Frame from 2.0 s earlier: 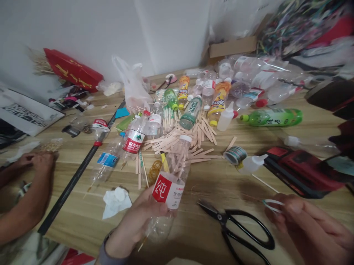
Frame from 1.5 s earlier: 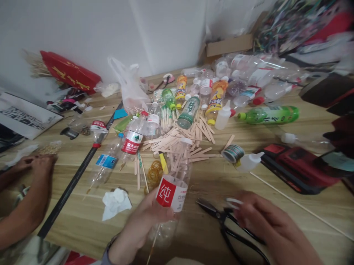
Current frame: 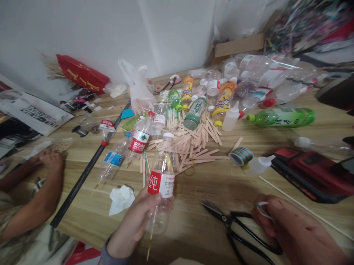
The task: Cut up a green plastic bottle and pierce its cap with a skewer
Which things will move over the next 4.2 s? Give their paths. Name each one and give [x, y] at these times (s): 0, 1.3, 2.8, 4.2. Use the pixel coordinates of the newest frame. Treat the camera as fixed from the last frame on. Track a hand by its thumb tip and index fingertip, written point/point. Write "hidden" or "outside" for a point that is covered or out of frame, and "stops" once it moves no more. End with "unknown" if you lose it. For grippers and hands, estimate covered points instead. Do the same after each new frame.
clear bottle toy with red and white label and skewer: [161, 185] [168, 192] [171, 198] [168, 194]
small white plastic pull ring on string: [266, 211] [274, 209] [236, 200] [260, 203]
left hand: [163, 193]/[166, 189] [165, 204]/[172, 196] [172, 212]/[175, 201] [166, 206]/[172, 198]
right hand: [261, 203]/[261, 222] [271, 201]/[263, 214] [245, 202]/[237, 203] [266, 209]/[261, 214]

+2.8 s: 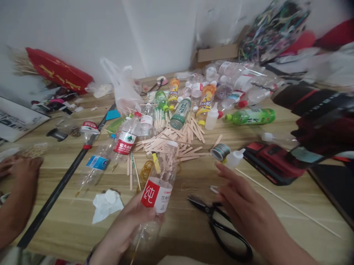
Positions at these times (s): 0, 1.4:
small white plastic pull ring on string: [215, 191] [235, 191]
left hand: [157, 209]/[162, 198] [152, 203]/[158, 196]
right hand: [222, 191]/[216, 194] [238, 195]/[235, 201]

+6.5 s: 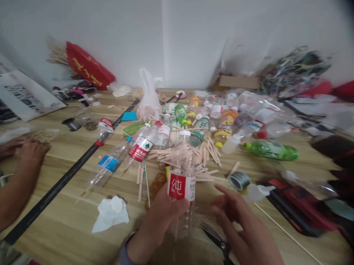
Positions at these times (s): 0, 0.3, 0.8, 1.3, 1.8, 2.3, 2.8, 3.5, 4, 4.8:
clear bottle toy with red and white label and skewer: [181, 187] [183, 195] [168, 194] [170, 195] [181, 205] [182, 209] [191, 215] [182, 212] [177, 204] [178, 205]
small white plastic pull ring on string: hidden [216, 197] [219, 204] [222, 212] [225, 220] [226, 214] [225, 216] [261, 237] [256, 235] [251, 233]
left hand: [191, 200]/[191, 187] [190, 211]/[190, 200] [168, 206]/[171, 199] [175, 206]/[174, 200] [186, 221]/[186, 209] [185, 225]/[187, 214] [195, 234]/[197, 221] [184, 230]/[185, 218] [183, 223]/[184, 210] [186, 223]/[185, 211]
right hand: [212, 206]/[210, 188] [219, 200]/[220, 217] unknown

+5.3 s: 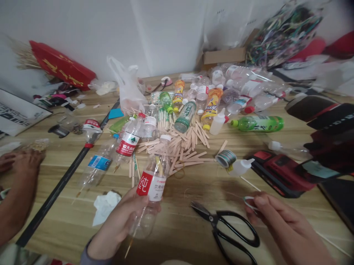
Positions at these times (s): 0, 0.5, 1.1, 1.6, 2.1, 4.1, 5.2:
clear bottle toy with red and white label and skewer: [152, 187] [149, 187] [166, 197] [155, 190] [160, 194] [161, 198] [170, 203]
small white plastic pull ring on string: [251, 202] [237, 204] [219, 206] [257, 208] hidden hidden [218, 207]
left hand: [150, 196]/[154, 192] [150, 196]/[153, 192] [167, 212]/[169, 204] [155, 199]/[157, 195] [158, 207]/[163, 200] [160, 212]/[165, 202] [168, 217]/[173, 207]

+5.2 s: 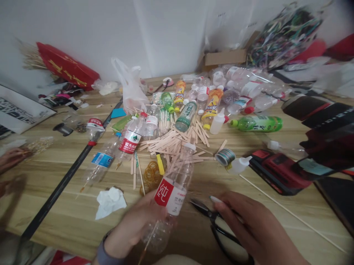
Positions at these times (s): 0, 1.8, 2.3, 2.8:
clear bottle toy with red and white label and skewer: [171, 197] [160, 189] stops
small white plastic pull ring on string: [216, 200] [259, 206] [237, 209] [263, 207]
left hand: [168, 209]/[173, 201] [159, 200]/[163, 193] [165, 202]/[166, 194] [164, 203]/[167, 188]
right hand: [217, 202]/[222, 219] [260, 207]/[267, 222] [238, 209]/[244, 230] [262, 209]/[260, 214]

